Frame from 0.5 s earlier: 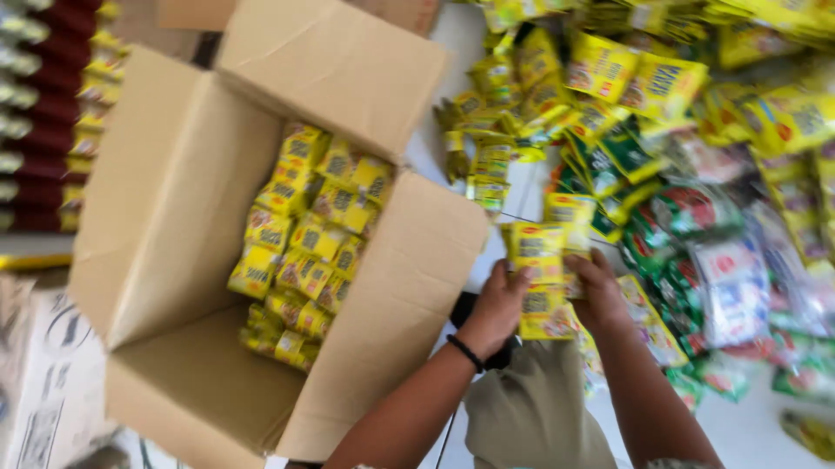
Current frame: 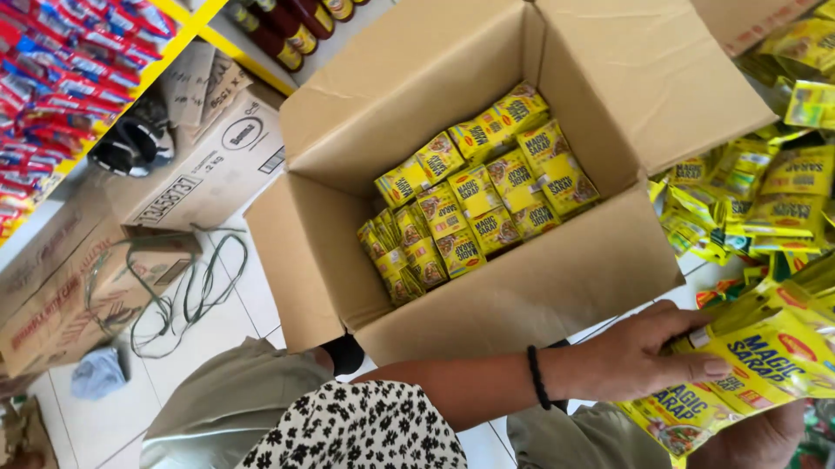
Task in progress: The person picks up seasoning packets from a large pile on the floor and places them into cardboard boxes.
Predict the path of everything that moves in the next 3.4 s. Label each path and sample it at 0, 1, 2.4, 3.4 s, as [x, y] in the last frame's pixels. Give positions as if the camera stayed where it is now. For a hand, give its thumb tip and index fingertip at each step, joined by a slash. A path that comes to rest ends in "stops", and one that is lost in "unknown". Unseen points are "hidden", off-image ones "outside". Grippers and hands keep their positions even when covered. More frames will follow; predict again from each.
bunch of yellow Magic Sarap seasoning packets: [744, 371] [492, 139] [500, 143] [500, 122]
left hand: [714, 372]/[718, 328] [466, 187]/[445, 159] [416, 194]/[407, 163] [477, 134]/[475, 106]
right hand: [797, 382]/[753, 331] [493, 165]/[515, 153] [492, 165]/[508, 160] [476, 188]/[476, 169]

